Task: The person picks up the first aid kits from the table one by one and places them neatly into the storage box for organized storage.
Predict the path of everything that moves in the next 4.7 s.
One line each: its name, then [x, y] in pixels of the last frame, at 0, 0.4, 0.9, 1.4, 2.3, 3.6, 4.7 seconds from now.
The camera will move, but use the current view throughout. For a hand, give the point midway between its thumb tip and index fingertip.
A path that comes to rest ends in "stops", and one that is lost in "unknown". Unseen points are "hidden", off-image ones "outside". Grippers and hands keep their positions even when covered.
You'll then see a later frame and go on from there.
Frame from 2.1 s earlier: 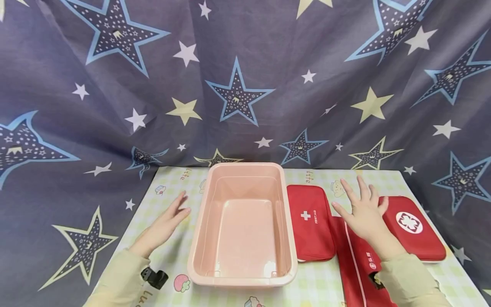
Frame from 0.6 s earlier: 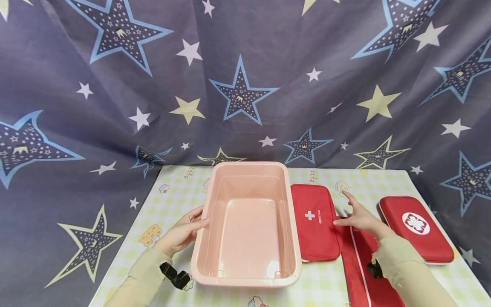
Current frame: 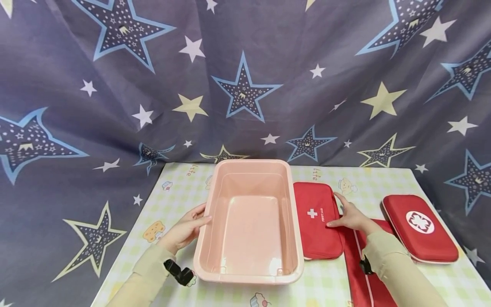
red first aid bag with white cross: [317, 219] [317, 219] [317, 220] [312, 220] [308, 220] [309, 218] [315, 207]
right hand: [322, 207] [320, 210] [315, 208] [310, 208] [308, 205] [316, 201] [323, 192]

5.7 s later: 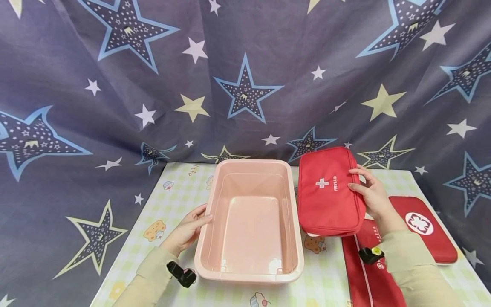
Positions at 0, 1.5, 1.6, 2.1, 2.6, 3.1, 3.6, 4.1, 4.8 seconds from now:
red first aid bag with white cross: [328, 190] [284, 173] [278, 173] [253, 180] [246, 186] [243, 194] [241, 207] [237, 220] [243, 225]
right hand: [339, 175] [300, 161] [294, 160] [269, 165] [260, 170] [257, 177] [251, 187] [238, 196] [240, 207]

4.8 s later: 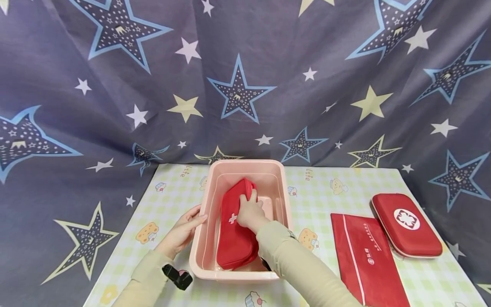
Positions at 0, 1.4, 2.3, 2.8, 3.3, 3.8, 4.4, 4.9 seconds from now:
right hand: [234, 207] [239, 217] [239, 218] [236, 214] [228, 210] [225, 202] [224, 190] [230, 185]

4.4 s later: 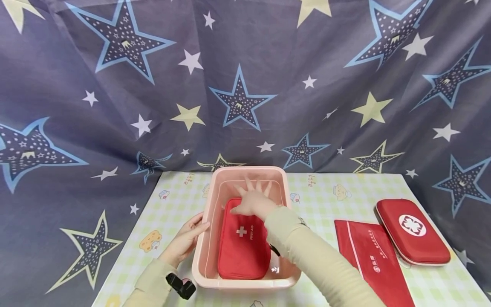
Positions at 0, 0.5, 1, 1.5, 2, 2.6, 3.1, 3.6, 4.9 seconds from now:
right hand: [226, 196] [232, 191] [245, 194] [260, 202] [289, 212] [312, 225] [338, 229] [361, 235] [362, 260]

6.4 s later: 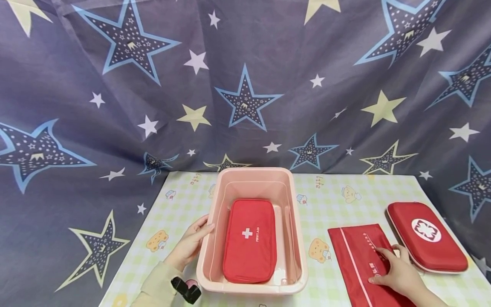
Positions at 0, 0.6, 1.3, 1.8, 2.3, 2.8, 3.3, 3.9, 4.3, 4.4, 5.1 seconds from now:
flat red pouch with white zipper: [370, 269] [368, 266] [361, 260] [354, 255] [351, 252] [349, 248] [348, 245] [352, 227] [348, 216] [347, 214] [335, 194]
right hand: [364, 263] [366, 253] [366, 244] [366, 241] [365, 239] [365, 236] [363, 232] [366, 217] [363, 205] [362, 202] [351, 182]

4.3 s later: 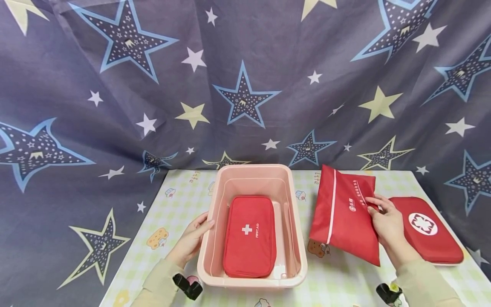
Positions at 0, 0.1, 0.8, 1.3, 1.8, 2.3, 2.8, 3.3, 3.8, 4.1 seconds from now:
flat red pouch with white zipper: [346, 211] [345, 209] [333, 190] [318, 181] [297, 174] [271, 171] [250, 182] [251, 197] [244, 205] [244, 209]
right hand: [361, 201] [359, 198] [349, 177] [334, 169] [312, 161] [288, 159] [269, 168] [263, 178] [256, 186] [254, 191]

